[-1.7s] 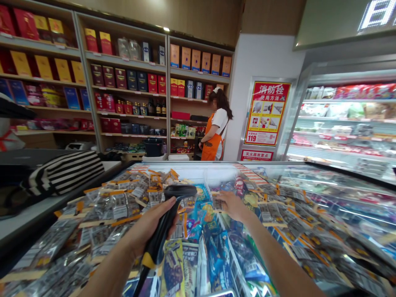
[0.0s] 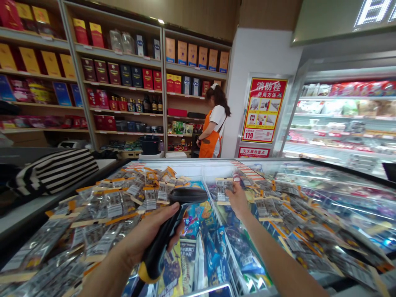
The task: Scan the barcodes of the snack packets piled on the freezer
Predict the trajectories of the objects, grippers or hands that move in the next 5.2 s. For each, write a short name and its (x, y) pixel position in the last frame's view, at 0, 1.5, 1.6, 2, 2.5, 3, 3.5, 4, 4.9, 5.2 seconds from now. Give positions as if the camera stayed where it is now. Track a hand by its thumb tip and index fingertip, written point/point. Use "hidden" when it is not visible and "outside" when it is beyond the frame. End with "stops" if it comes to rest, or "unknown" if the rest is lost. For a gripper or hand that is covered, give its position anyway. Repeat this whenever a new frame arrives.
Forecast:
black and yellow barcode scanner: (168, 227) (130, 214) (117, 219) (103, 237) (156, 237) (148, 237) (143, 245) (148, 263) (90, 250) (77, 264)
clear snack packet with orange ends: (224, 191) hidden hidden (171, 199) (178, 190) (178, 190) hidden hidden hidden hidden
clear snack packet with orange ends: hidden hidden hidden hidden hidden (238, 203) (219, 204) (215, 199) (189, 191) (169, 196)
left hand: (179, 205)/(184, 220) (144, 194)/(147, 204) (132, 197)/(135, 207) (119, 210)/(120, 224) (169, 213)/(170, 231) (163, 212)/(166, 226) (159, 217)/(159, 233) (163, 229)/(172, 244) (112, 217)/(118, 233) (101, 227)/(107, 243)

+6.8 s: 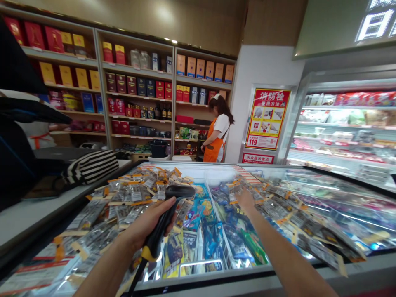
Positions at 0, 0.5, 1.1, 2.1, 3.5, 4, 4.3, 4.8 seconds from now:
black and yellow barcode scanner: (165, 217) (162, 219) (161, 218) (162, 212) (169, 211) (160, 215) (156, 220) (166, 220)
clear snack packet with orange ends: (235, 192) (219, 191) (220, 193) (221, 195) hidden hidden hidden hidden
clear snack packet with orange ends: hidden hidden hidden hidden (248, 210) (223, 207) (214, 202) (218, 197)
left hand: (176, 198)/(178, 210) (172, 198)/(177, 213) (172, 200)/(175, 213) (173, 197)/(176, 209) (177, 195)/(178, 210) (170, 197)/(171, 210) (167, 202)/(169, 215) (177, 204)/(180, 218)
right hand: (236, 194)/(239, 190) (223, 194)/(226, 193) (225, 195)/(227, 194) (227, 198)/(229, 197) (252, 212)/(252, 211) (223, 209)/(230, 205) (218, 201)/(218, 196) (223, 198)/(223, 192)

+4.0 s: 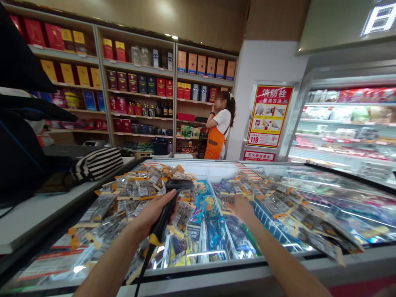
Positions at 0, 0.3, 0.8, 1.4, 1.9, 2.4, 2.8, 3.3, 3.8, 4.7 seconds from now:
black and yellow barcode scanner: (167, 208) (164, 211) (174, 212) (170, 207) (128, 218) (166, 218) (189, 209) (195, 217) (210, 218) (202, 219)
clear snack packet with orange ends: (226, 201) (218, 196) (222, 192) (222, 191) (181, 184) (188, 183) hidden hidden hidden hidden
clear snack packet with orange ends: hidden hidden hidden hidden hidden hidden (236, 197) (248, 201) (252, 205) (252, 204)
left hand: (176, 191)/(178, 203) (174, 195)/(176, 208) (184, 197)/(187, 210) (180, 192)/(180, 208) (139, 199)/(141, 210) (178, 200)/(178, 212) (199, 197)/(199, 208) (203, 202)/(205, 214) (217, 203)/(222, 216) (210, 204)/(217, 215)
right hand: (226, 204)/(232, 200) (221, 196)/(221, 191) (226, 193)/(225, 188) (227, 192)/(228, 185) (188, 182)/(188, 178) (228, 187)/(230, 183) (239, 199)/(238, 202) (250, 201)/(252, 200) (255, 206)/(256, 200) (255, 205)/(256, 200)

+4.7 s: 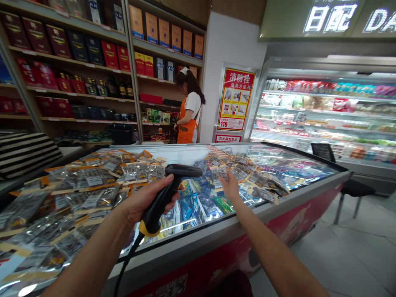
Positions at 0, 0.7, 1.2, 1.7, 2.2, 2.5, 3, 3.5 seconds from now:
black and yellow barcode scanner: (166, 194) (112, 205) (144, 200) (150, 199) (155, 202) (167, 200) (170, 197) (169, 196)
clear snack packet with orange ends: (218, 177) (160, 176) hidden hidden hidden hidden hidden hidden
clear snack packet with orange ends: hidden hidden hidden (211, 180) (219, 174) stops
left hand: (174, 178)/(182, 187) (124, 185)/(131, 195) (154, 181)/(160, 190) (160, 181)/(166, 191) (164, 182)/(172, 192) (175, 180)/(183, 192) (178, 178)/(186, 189) (177, 177)/(185, 188)
right hand: (221, 177)/(222, 173) (162, 173)/(170, 169) (211, 173)/(213, 169) (212, 181)/(217, 181) (218, 176)/(221, 172) stops

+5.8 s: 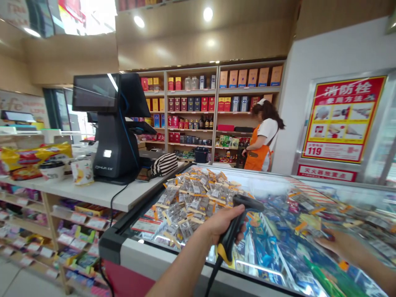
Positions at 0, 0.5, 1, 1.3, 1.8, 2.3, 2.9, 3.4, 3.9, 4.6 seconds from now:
black and yellow barcode scanner: (236, 224) (256, 222) (263, 229) (266, 232) (265, 231) (219, 218) (234, 210) (235, 206) (234, 198) (232, 202)
clear snack packet with orange ends: (313, 228) (318, 222) (316, 228) (327, 224) (326, 221) (262, 196) hidden hidden hidden hidden
clear snack packet with orange ends: hidden hidden hidden hidden hidden hidden hidden (300, 204) (288, 195) (278, 198)
left hand: (243, 205)/(248, 222) (264, 204)/(270, 221) (272, 210)/(278, 227) (278, 213)/(283, 232) (278, 215)/(278, 230) (229, 204)/(229, 213) (241, 196)/(244, 208) (240, 191)/(241, 203) (239, 185)/(244, 196) (236, 189)/(240, 198)
right hand: (315, 233)/(323, 233) (318, 223)/(321, 217) (325, 221)/(328, 224) (343, 227)/(353, 229) (345, 226)/(350, 226) (266, 196)/(272, 189) (296, 199)/(294, 197) (301, 205)/(303, 202) (286, 201)/(286, 199) (278, 202)/(278, 196)

